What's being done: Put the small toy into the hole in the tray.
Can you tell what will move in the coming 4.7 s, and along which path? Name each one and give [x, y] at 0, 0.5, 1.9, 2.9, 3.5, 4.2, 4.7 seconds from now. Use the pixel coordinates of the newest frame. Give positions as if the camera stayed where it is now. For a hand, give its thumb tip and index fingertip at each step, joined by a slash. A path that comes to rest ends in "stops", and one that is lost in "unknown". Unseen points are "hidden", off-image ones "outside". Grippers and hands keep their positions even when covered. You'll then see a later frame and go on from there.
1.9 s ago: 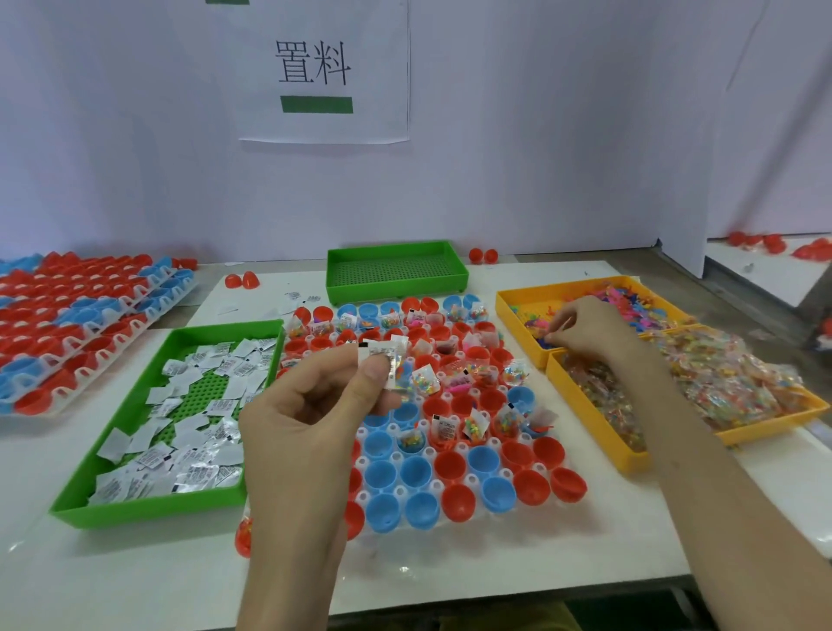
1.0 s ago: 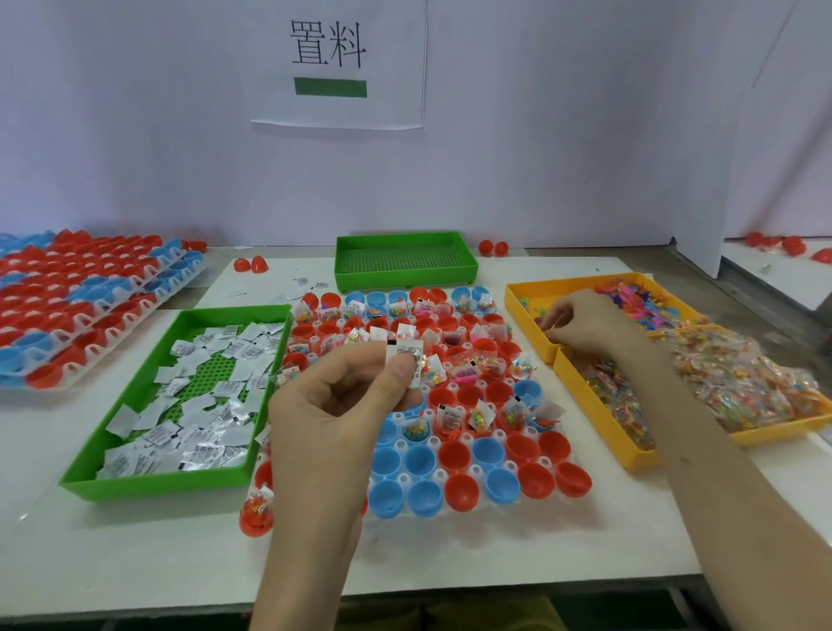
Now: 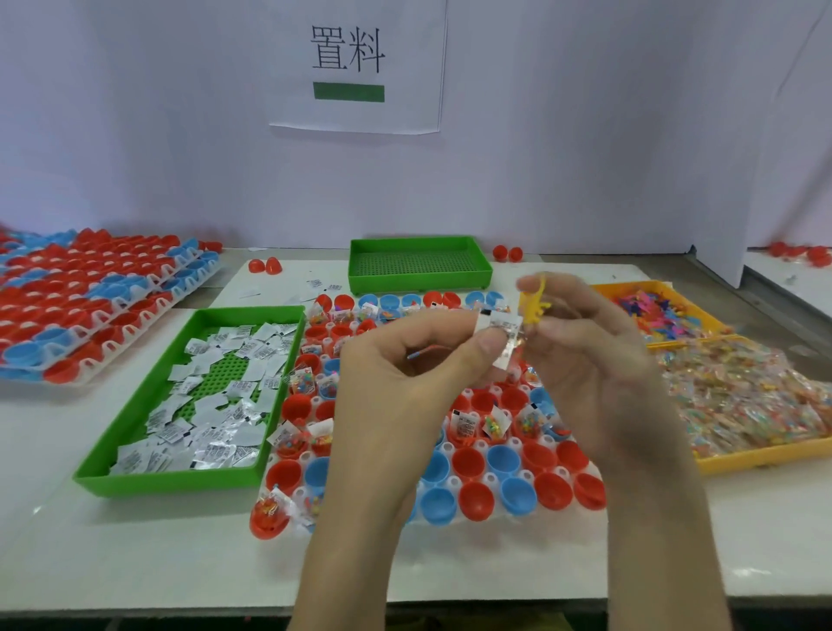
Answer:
white label with clear packet: [501, 334] [496, 385] [484, 401] [459, 362] [397, 394] [397, 429] [398, 436]
yellow toy figure: [532, 304] [516, 361] [493, 417] [464, 366] [402, 407] [399, 426] [399, 431]
left hand: [503, 338]/[505, 328] [500, 387]/[496, 343] [499, 424]/[480, 405] [471, 400]/[444, 384] [401, 404]/[400, 381] [395, 433]/[404, 422] [402, 435]/[406, 432]
right hand: [536, 326]/[510, 288] [499, 391]/[480, 317] [488, 432]/[492, 355] [477, 372]/[465, 350] [431, 379]/[432, 315] [537, 324]/[521, 312] [537, 322]/[518, 316]

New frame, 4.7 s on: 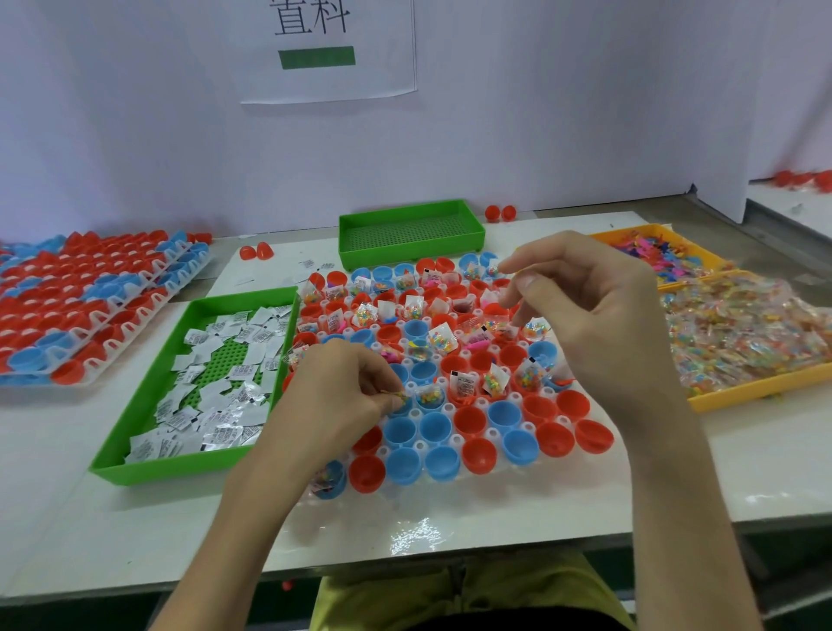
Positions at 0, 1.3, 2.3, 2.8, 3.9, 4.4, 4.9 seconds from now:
white paper label: hidden hidden [428, 281] [410, 310] [400, 299] [411, 306] [391, 305]
clear packet of colorful beads: hidden hidden [430, 290] [418, 305] [404, 302] [412, 312] [388, 328]
dark blue toy figure: hidden hidden hidden hidden [558, 212] [415, 284] [388, 311]
left hand: [403, 401]/[405, 397] [258, 392]/[259, 380] [413, 298]/[423, 268] [438, 312]/[419, 283] [405, 314]/[397, 287] [413, 323]/[399, 302] [407, 353]/[374, 292]
right hand: [523, 272]/[502, 267] [614, 282]/[613, 284] [445, 279]/[447, 277] [434, 301]/[435, 288] [567, 205]/[562, 204] [432, 302]/[420, 291] [390, 327]/[392, 315]

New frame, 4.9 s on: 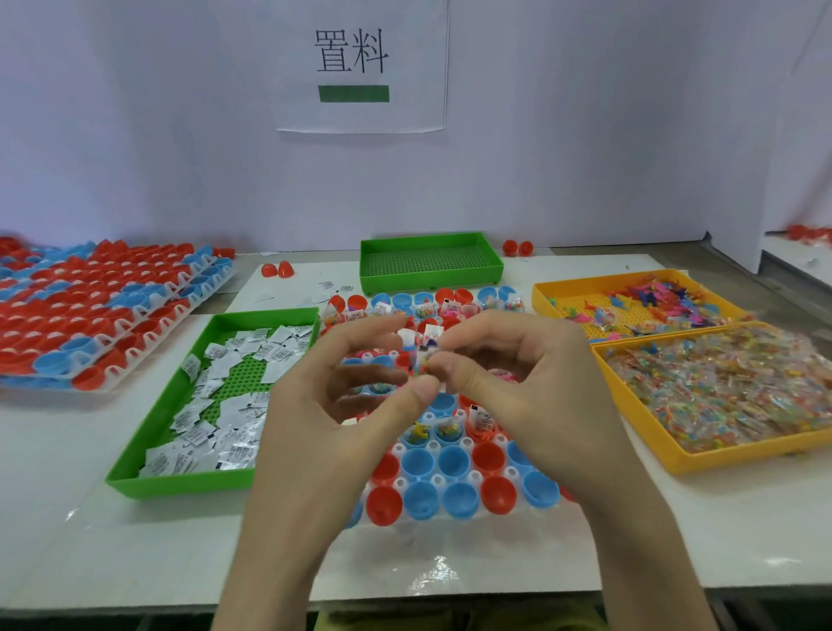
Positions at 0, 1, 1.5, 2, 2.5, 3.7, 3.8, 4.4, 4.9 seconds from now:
white paper label: [429, 341] [387, 426] stops
clear packet of colorful beads: [425, 363] [387, 429] [387, 437] stops
left hand: [442, 389]/[412, 326] [384, 430]/[389, 426] [394, 425]/[386, 424] [396, 428]/[389, 412] [365, 398]/[370, 386] [389, 431]/[403, 423] [388, 434]/[402, 423] [386, 431]/[394, 422] [382, 435]/[402, 418]
right hand: [425, 361]/[428, 350] [484, 323]/[475, 325] [480, 324]/[470, 325] [493, 323]/[483, 321] [504, 318]/[493, 315] [502, 323]/[493, 322] [500, 325]/[491, 321] [505, 322]/[496, 321] [510, 320]/[501, 319]

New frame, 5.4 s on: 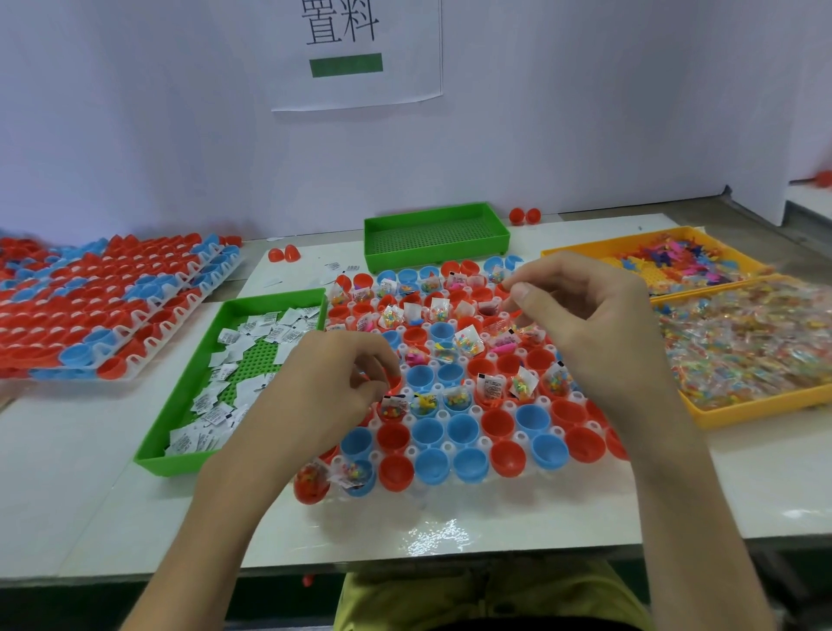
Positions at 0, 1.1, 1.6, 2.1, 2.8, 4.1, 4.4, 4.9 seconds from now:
white paper label: hidden hidden [263, 317] [411, 267] [490, 330] [482, 318] stops
orange toy figure: hidden hidden hidden [637, 219] [497, 306] [468, 304] stops
left hand: [381, 384]/[404, 378] [293, 373]/[299, 374] [254, 306]/[264, 289] [394, 270]/[390, 252] [488, 294]/[484, 285] [476, 322]/[465, 291] [469, 321]/[457, 294] [468, 325]/[456, 295]
right hand: [517, 284]/[506, 283] [649, 281]/[673, 256] [642, 276]/[635, 280] [646, 204]/[632, 201] [502, 293]/[499, 277] [634, 332]/[626, 319] [659, 323]/[659, 302] [686, 292]/[677, 279]

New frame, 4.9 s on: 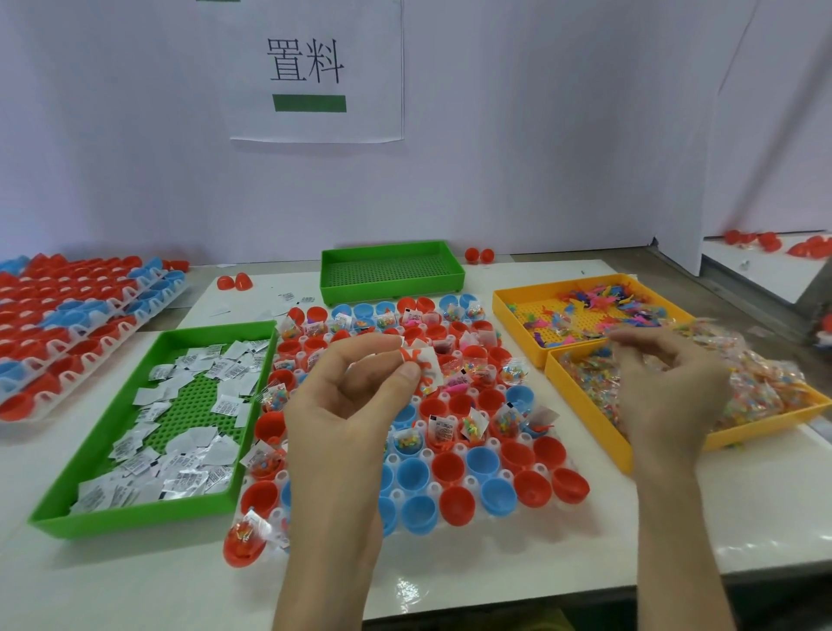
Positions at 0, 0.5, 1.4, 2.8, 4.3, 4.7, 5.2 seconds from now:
white paper label: [426, 364] [439, 361] [313, 419] [339, 504] [336, 511] stops
orange toy figure: [415, 356] [432, 355] [317, 420] [339, 511] [332, 521] stops
clear packet of colorful beads: [608, 354] [468, 340] [333, 415] [349, 507] [338, 522] stops
left hand: [417, 373]/[406, 342] [438, 366]/[417, 333] [322, 443]/[326, 410] [348, 514]/[341, 508] [232, 431]/[232, 427] [211, 394]/[205, 395] [194, 357]/[186, 347]
right hand: [621, 338]/[613, 326] [479, 328]/[489, 311] [319, 426]/[315, 398] [350, 510]/[333, 490] [591, 388]/[593, 366] [606, 359]/[610, 350] [622, 343]/[625, 328]

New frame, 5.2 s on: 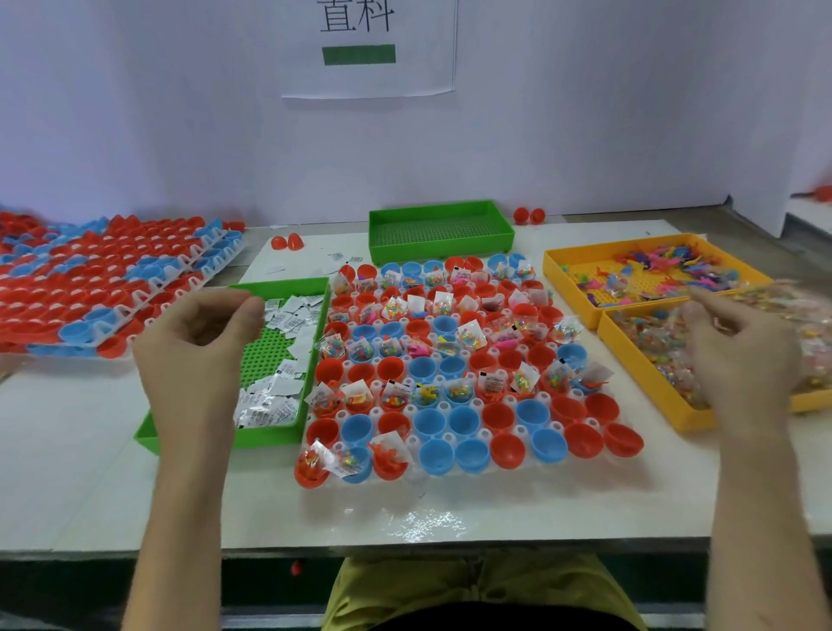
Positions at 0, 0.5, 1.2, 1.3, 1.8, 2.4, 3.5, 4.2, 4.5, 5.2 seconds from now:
white paper label: hidden [409, 286] [489, 292] [500, 298] [462, 295] [414, 283] [469, 302] [488, 312] [464, 302] [432, 449]
clear packet of colorful beads: hidden [688, 318] [526, 302] [514, 309] [475, 311] [424, 292] [481, 316] [499, 319] [468, 320] [439, 455]
small red toy: hidden hidden hidden hidden hidden hidden [574, 253] [511, 316] hidden hidden
left hand: [264, 302]/[257, 291] [403, 284]/[396, 269] [482, 290]/[481, 270] [487, 293]/[494, 270] [464, 293]/[463, 262] [413, 284]/[413, 257] [499, 314]/[461, 270] [502, 308]/[476, 303] [484, 322]/[458, 314] [458, 469]/[459, 351]
right hand: [688, 302]/[692, 288] [713, 298]/[706, 286] [529, 320]/[549, 265] [502, 326]/[523, 266] [603, 264]/[600, 251] [595, 270]/[607, 264] [581, 251]/[579, 233] [523, 296]/[490, 276] [463, 328]/[469, 285] [439, 445]/[421, 415]

